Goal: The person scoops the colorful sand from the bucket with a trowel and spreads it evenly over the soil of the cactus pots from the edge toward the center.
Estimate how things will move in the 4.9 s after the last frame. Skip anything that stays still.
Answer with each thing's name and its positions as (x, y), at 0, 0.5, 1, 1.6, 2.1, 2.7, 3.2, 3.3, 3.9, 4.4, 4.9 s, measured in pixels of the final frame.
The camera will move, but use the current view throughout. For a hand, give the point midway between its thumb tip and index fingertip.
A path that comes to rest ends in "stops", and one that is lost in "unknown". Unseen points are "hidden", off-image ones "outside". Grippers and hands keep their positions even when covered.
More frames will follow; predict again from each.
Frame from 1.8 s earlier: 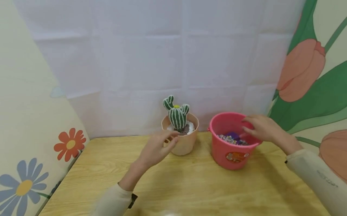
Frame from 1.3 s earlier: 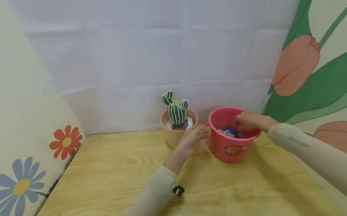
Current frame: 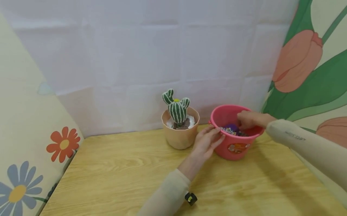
purple trowel with pink handle: (236, 128) (235, 127) (236, 121) (242, 120) (241, 124) (238, 127) (234, 128) (234, 128) (237, 128) (239, 125) (240, 123)
right hand: (228, 128) (226, 127) (228, 119) (234, 120) (233, 122) (230, 125) (227, 126) (227, 127) (232, 126) (236, 123) (237, 121)

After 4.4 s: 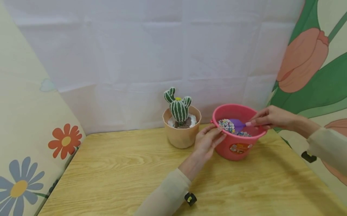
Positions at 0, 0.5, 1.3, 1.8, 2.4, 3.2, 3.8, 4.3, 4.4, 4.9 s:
purple trowel with pink handle: (241, 125) (242, 122) (248, 119) (249, 116) (241, 113) (218, 108) (207, 109) (206, 109) stops
left hand: (208, 126) (207, 127) (189, 126) (155, 114) (153, 116) stops
right hand: (238, 122) (240, 120) (246, 119) (248, 115) (241, 112) (216, 108) (203, 111) (200, 111) (200, 111) (199, 108)

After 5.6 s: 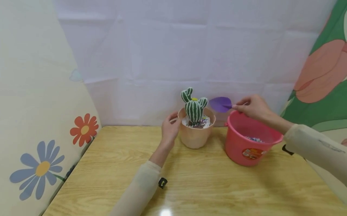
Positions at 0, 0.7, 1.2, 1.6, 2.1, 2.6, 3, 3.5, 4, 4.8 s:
purple trowel with pink handle: (227, 106) (250, 109) (262, 115) (261, 120) (256, 123) (257, 128) (256, 129) (254, 132) (251, 132) (251, 133)
left hand: (168, 115) (193, 122) (219, 132) (222, 130) stops
right hand: (222, 107) (246, 112) (260, 118) (257, 121) (249, 123) (250, 126) (248, 126) (247, 129) (244, 131) (247, 131)

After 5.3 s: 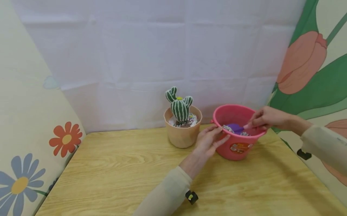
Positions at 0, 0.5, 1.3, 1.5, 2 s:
purple trowel with pink handle: (240, 129) (241, 125) (243, 120) (244, 119) (243, 116)
left hand: (208, 126) (208, 126) (208, 126) (204, 125) (184, 120)
right hand: (236, 125) (238, 122) (242, 118) (242, 116) (242, 114)

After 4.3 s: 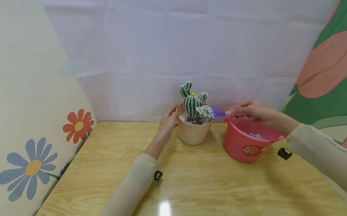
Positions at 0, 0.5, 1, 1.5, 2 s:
purple trowel with pink handle: (220, 113) (215, 116) (213, 117) (215, 115) (219, 113)
right hand: (217, 112) (213, 116) (210, 115) (213, 113) (216, 111)

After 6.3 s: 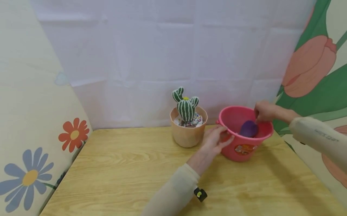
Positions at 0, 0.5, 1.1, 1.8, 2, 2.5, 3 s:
purple trowel with pink handle: (252, 126) (246, 128) (243, 128) (242, 129) (242, 130) (246, 130) (248, 126)
right hand: (244, 121) (239, 125) (236, 127) (238, 126) (240, 127) (243, 125) (246, 122)

